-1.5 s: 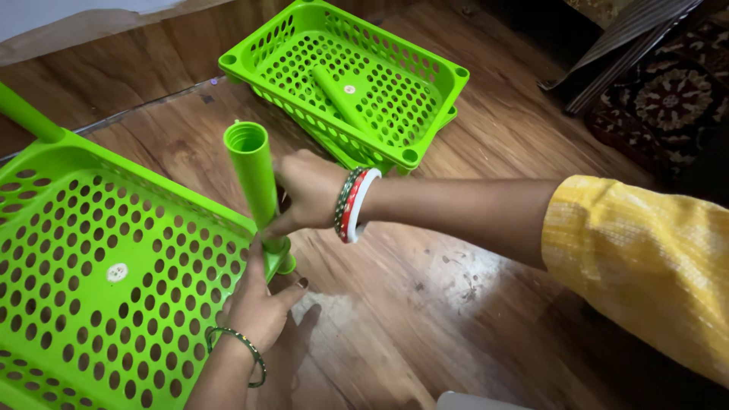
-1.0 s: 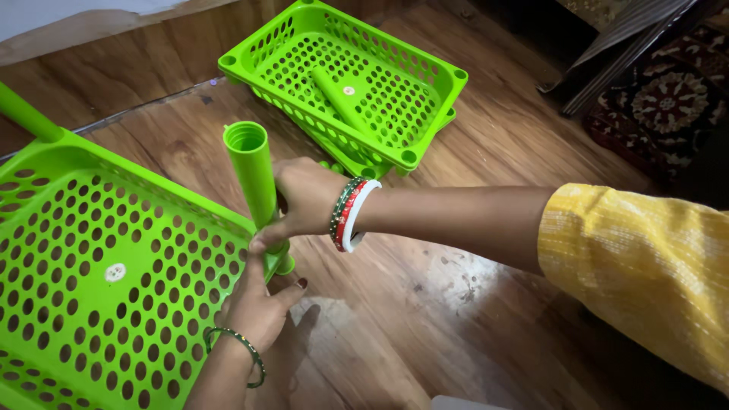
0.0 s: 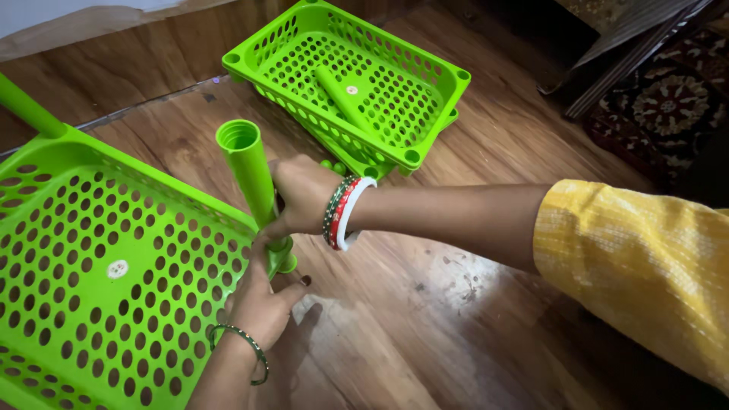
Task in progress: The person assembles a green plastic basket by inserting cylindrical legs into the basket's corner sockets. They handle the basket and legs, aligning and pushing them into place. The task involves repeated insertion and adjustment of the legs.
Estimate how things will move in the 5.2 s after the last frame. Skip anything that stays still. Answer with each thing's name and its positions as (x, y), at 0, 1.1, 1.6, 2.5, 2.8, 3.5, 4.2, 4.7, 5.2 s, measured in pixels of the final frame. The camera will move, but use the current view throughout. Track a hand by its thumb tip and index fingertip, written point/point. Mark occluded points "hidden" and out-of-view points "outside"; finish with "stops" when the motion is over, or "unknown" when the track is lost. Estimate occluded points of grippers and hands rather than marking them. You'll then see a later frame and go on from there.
green cylindrical plastic leg: (255, 182) (261, 189) (256, 192) (262, 192) (265, 193) (264, 193) (265, 193) (271, 188) (261, 181)
right hand: (268, 241)/(270, 202) (269, 249)/(245, 212) (268, 241)/(272, 205) (275, 244)/(253, 214) (262, 248)/(279, 214) (266, 251)/(277, 219) (265, 251)/(275, 221) (282, 242)/(257, 218) (265, 239)/(276, 210)

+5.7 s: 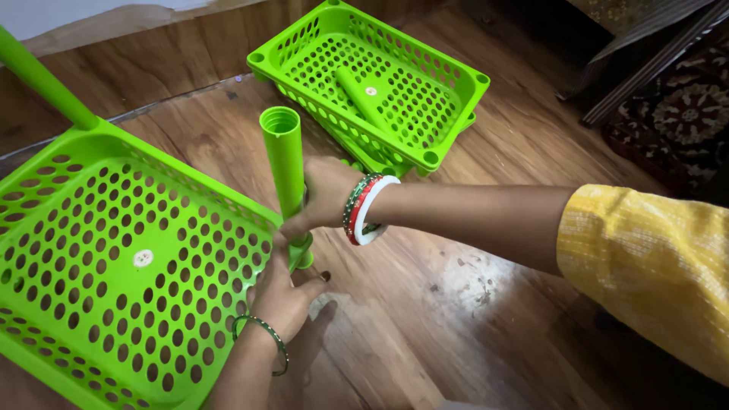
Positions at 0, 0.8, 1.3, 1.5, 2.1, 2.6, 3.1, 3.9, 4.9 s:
green cylindrical plastic leg: (289, 175) (285, 170) (287, 170) (287, 168) (258, 147) (234, 152) (278, 94) (351, 101) (335, 108)
left hand: (326, 281)/(288, 234) (326, 280)/(275, 223) (325, 279)/(282, 227) (324, 281)/(275, 221) (281, 253)/(263, 213) (145, 172)/(213, 142) (204, 80)/(252, 96) (294, 42)/(287, 66) (314, 116)/(290, 110)
right hand: (287, 236)/(294, 203) (283, 230)/(292, 182) (287, 234)/(285, 189) (283, 227)/(294, 190) (268, 188)/(265, 122) (232, 152)/(233, 114) (294, 91)/(282, 71) (362, 120)/(352, 97) (290, 173)/(287, 143)

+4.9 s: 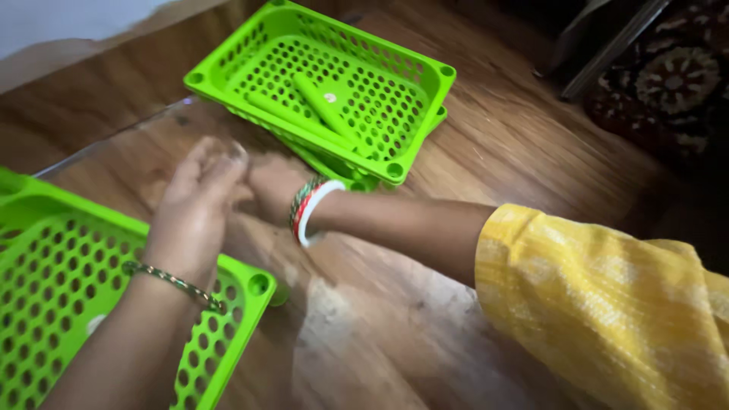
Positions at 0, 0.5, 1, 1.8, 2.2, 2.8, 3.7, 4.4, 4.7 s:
green perforated plastic basket: (91, 319) (116, 315) (93, 336) (68, 374) (83, 395) (122, 327) (86, 346) (88, 350) (79, 356)
green cylindrical plastic leg: hidden outside outside outside outside (237, 232) (218, 318) (215, 313) (194, 323)
left hand: (231, 157)/(216, 143) (88, 311)/(3, 240) outside outside outside outside outside/(151, 394) outside/(219, 363) outside/(210, 366)
right hand: (235, 208)/(229, 172) (234, 308)/(208, 288) (246, 388)/(241, 355) outside/(152, 408) outside outside (209, 386)/(251, 349) (160, 330)/(174, 327) (128, 372)/(169, 366)

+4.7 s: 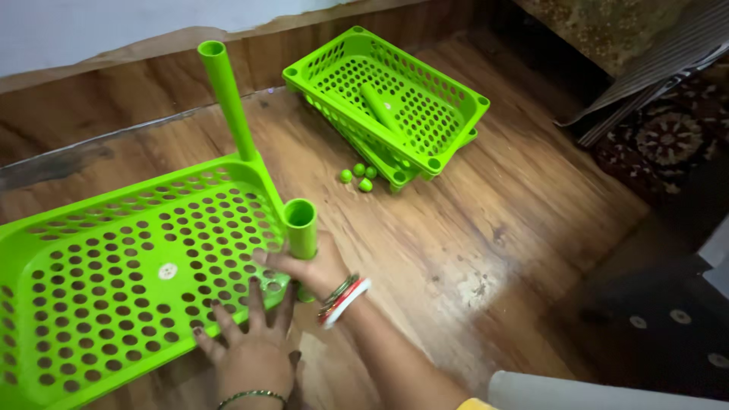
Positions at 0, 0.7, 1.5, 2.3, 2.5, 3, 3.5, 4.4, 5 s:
left hand: (295, 349)/(288, 286) (293, 339)/(281, 300) (287, 363)/(270, 290) (290, 348)/(286, 286) (295, 359)/(285, 319) (291, 352)/(285, 285) (292, 356)/(281, 307) (287, 352)/(282, 305) (294, 359)/(284, 312)
right hand: (259, 258)/(281, 263) (273, 234)/(283, 243) (264, 250)/(311, 233) (262, 268)/(278, 264) (279, 249)/(295, 256) (266, 283)/(268, 270) (265, 246)/(273, 245) (262, 250)/(272, 253) (270, 250)/(279, 244)

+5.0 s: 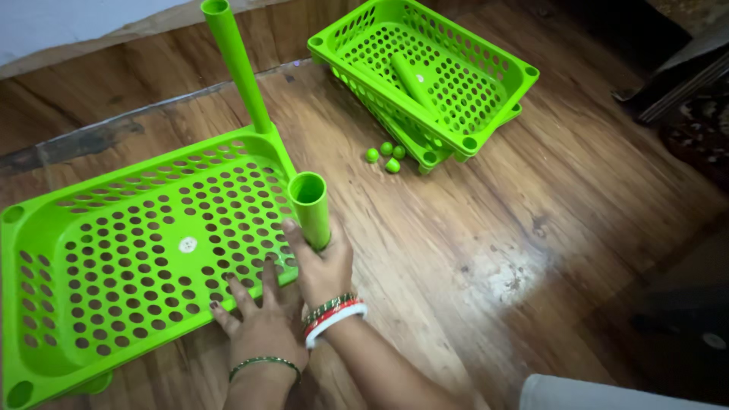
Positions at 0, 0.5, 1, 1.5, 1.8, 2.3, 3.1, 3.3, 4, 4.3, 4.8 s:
left hand: (311, 334)/(302, 287) (303, 329)/(301, 265) (306, 327)/(302, 263) (310, 332)/(304, 268) (308, 326)/(308, 265) (308, 328)/(307, 264) (312, 323)/(309, 263) (319, 328)/(308, 272) (307, 325)/(309, 263) (308, 318)/(310, 260) (307, 329)/(308, 265)
right hand: (287, 222)/(297, 217) (278, 249)/(295, 246) (282, 227)/(304, 242) (292, 235)/(308, 230) (281, 223)/(305, 243) (283, 234)/(304, 217) (287, 231)/(308, 223) (284, 219)/(298, 231) (285, 237)/(311, 222) (285, 228)/(309, 243) (285, 233)/(304, 226)

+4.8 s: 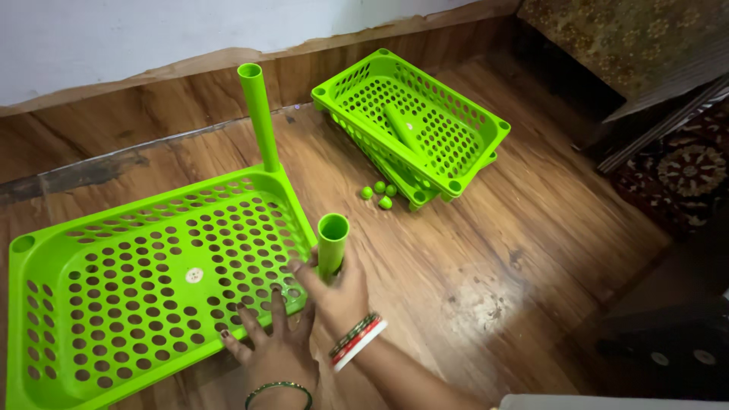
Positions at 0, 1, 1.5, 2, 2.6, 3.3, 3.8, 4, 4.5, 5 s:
right hand: (296, 264)/(313, 257) (292, 248)/(303, 266) (298, 252)/(317, 248) (292, 268)/(310, 268) (301, 244)/(313, 246) (307, 250)/(323, 243) (302, 274)/(319, 266) (296, 259)/(315, 261) (319, 282)/(327, 259) (306, 281)/(331, 253)

